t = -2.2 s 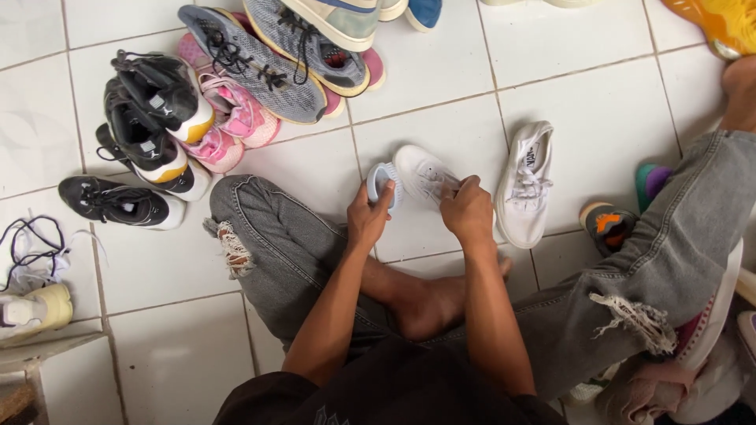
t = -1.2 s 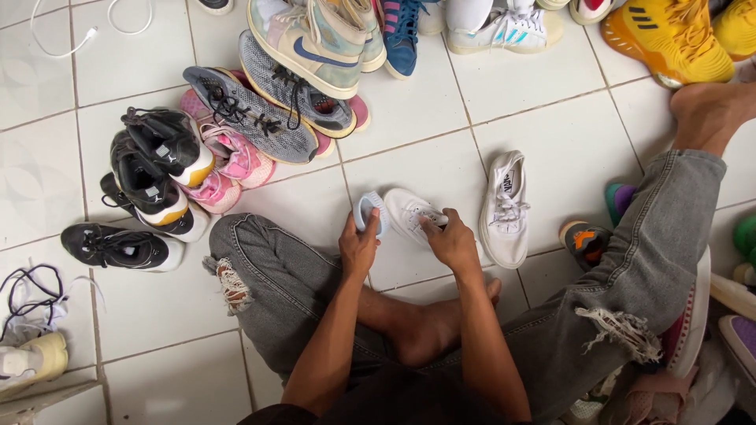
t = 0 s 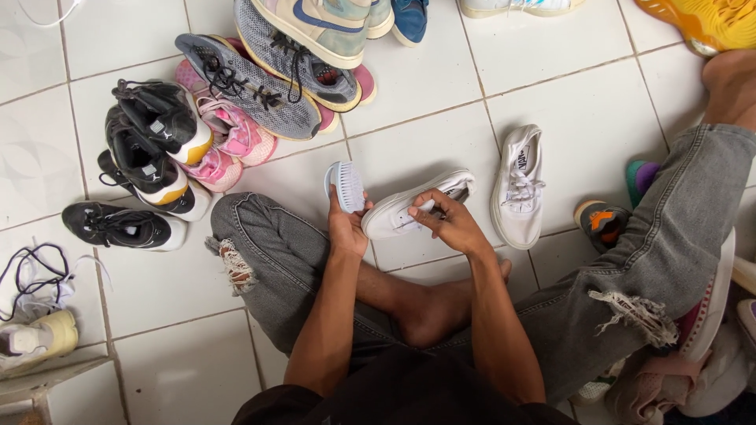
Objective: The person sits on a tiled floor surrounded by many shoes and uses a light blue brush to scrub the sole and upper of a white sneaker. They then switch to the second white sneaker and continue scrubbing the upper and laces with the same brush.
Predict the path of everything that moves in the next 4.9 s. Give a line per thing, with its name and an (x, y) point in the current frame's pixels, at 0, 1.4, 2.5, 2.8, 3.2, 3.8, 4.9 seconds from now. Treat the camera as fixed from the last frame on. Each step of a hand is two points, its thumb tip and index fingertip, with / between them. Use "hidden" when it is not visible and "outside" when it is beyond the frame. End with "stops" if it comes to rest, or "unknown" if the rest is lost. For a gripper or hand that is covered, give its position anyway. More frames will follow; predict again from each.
light blue scrub brush: (345, 187) (369, 191) (401, 207) (377, 195) (380, 199) (382, 189) (415, 222)
white canvas sneaker: (416, 204) (436, 196) (437, 203) (432, 203) (435, 191) (437, 189) (428, 199)
left hand: (329, 185)/(355, 186) (378, 195)/(360, 187) (421, 217)/(394, 192) (392, 201)/(366, 192) (397, 208)/(374, 202) (399, 195)/(370, 179) (423, 233)/(412, 199)
right hand: (408, 211)/(414, 205) (434, 193)/(453, 173) (434, 214)/(445, 184) (422, 216)/(429, 189) (428, 220)/(448, 171) (426, 221)/(447, 172) (439, 195)/(446, 187)

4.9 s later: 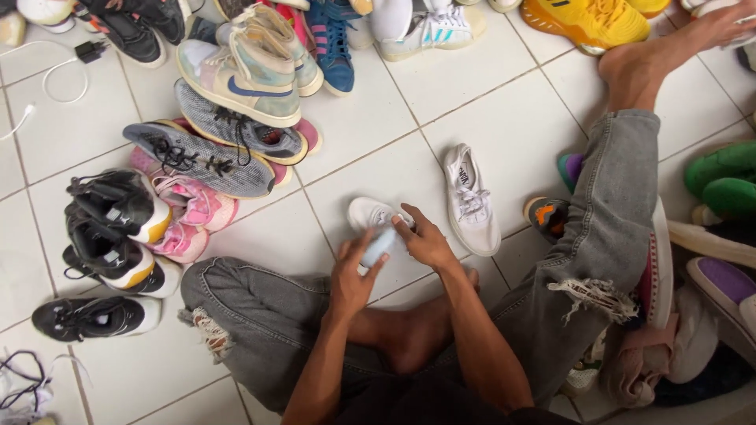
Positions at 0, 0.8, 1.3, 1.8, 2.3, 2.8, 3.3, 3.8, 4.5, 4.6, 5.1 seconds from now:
light blue scrub brush: (378, 247) (397, 259) (385, 243) (427, 274) (391, 255) (427, 281) (400, 255) (409, 266) (371, 242) (392, 252) (373, 242)
white canvas sneaker: (387, 223) (389, 225) (391, 225) (392, 221) (391, 224) (401, 212) (403, 208) (392, 216) (391, 220) (389, 217) (394, 220)
left hand: (388, 255)/(371, 227) (405, 269)/(392, 238) (390, 255)/(374, 228) (426, 289)/(423, 253) (396, 266)/(382, 238) (426, 296)/(427, 262) (404, 268)/(391, 236) (409, 283)/(401, 248) (377, 251)/(359, 224) (396, 266)/(384, 236) (381, 252)/(361, 228)
right hand: (395, 217)/(403, 209) (401, 209)/(397, 208) (397, 211)/(393, 212) (407, 204)/(398, 206) (403, 211)/(392, 208) (419, 200)/(413, 207) (420, 196)/(414, 207) (397, 206)/(396, 204) (385, 220)/(395, 205) (384, 219)/(394, 207) (391, 216)/(400, 206)

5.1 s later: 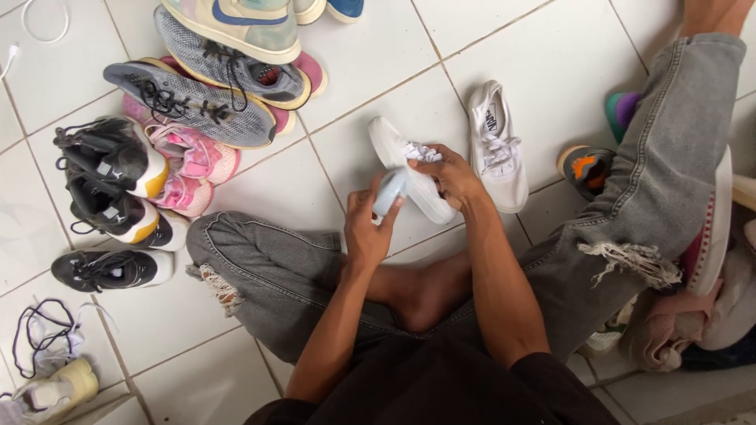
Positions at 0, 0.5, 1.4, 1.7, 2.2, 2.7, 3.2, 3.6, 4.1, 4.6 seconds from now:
light blue scrub brush: (390, 192) (421, 214) (393, 178) (400, 175) (408, 188) (413, 206) (434, 218) (429, 215) (369, 167) (382, 150)
white canvas sneaker: (413, 168) (412, 162) (416, 169) (417, 167) (413, 165) (408, 163) (413, 157) (413, 157) (413, 145) (437, 160)
left hand: (399, 203)/(377, 177) (414, 230)/(414, 192) (398, 193)/(386, 157) (402, 191)/(391, 154) (412, 203)/(398, 171) (414, 223)/(405, 189) (429, 236)/(427, 202) (418, 236)/(424, 198) (372, 165)/(360, 149) (382, 152)/(374, 137)
right hand: (410, 163)/(420, 152) (408, 162)/(418, 149) (412, 164)/(417, 147) (412, 164)/(417, 145) (411, 163)/(415, 149) (403, 161)/(412, 148) (418, 159)/(427, 149) (411, 154)/(420, 150) (413, 160)/(426, 138) (440, 187)/(476, 97)

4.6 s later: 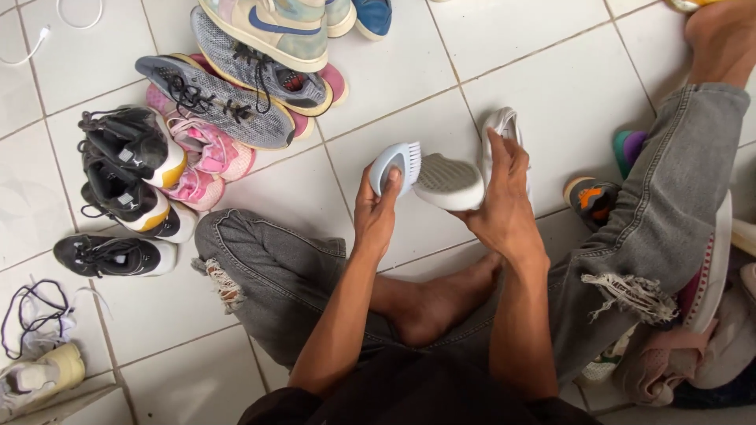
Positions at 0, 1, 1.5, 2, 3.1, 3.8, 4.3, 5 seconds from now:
light blue scrub brush: (396, 169) (424, 189) (410, 168) (434, 200) (396, 177) (427, 195) (426, 176) (430, 203)
white canvas sneaker: (449, 183) (461, 200) (447, 198) (455, 210) (429, 198) (456, 198) (455, 194) (459, 179)
left hand: (396, 171)/(389, 156) (445, 202)/(417, 163) (426, 177)/(401, 150) (453, 222)/(433, 182) (416, 190)/(388, 159) (446, 219)/(422, 176) (441, 193)/(418, 167) (453, 218)/(414, 174)
right hand: (449, 208)/(491, 128) (445, 211)/(444, 181) (434, 208)/(430, 179) (444, 212)/(432, 185) (423, 207)/(422, 170) (440, 213)/(436, 150) (479, 177)/(452, 155) (469, 167)/(485, 158)

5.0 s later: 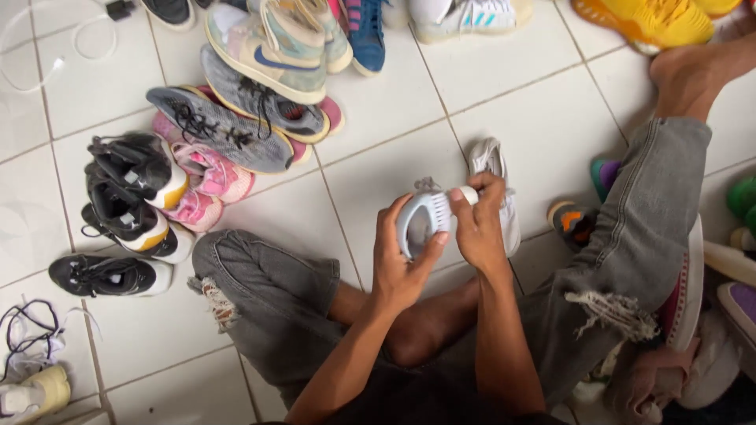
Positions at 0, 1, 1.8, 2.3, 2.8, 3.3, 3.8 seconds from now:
light blue scrub brush: (423, 221) (418, 224) (405, 214) (429, 222) (406, 216) (411, 220) (418, 225)
white canvas sneaker: (450, 201) (456, 211) (463, 206) (472, 208) stops
left hand: (444, 236)/(409, 195) (436, 228)/(412, 206) (417, 216)/(394, 204) (440, 225)/(415, 209) (416, 214)/(398, 204) (422, 217)/(402, 205) (424, 229)/(411, 212)
right hand: (459, 189)/(474, 181) (494, 200)/(479, 202) (515, 193)/(502, 197) (528, 195)/(513, 201) (524, 200)/(507, 208) stops

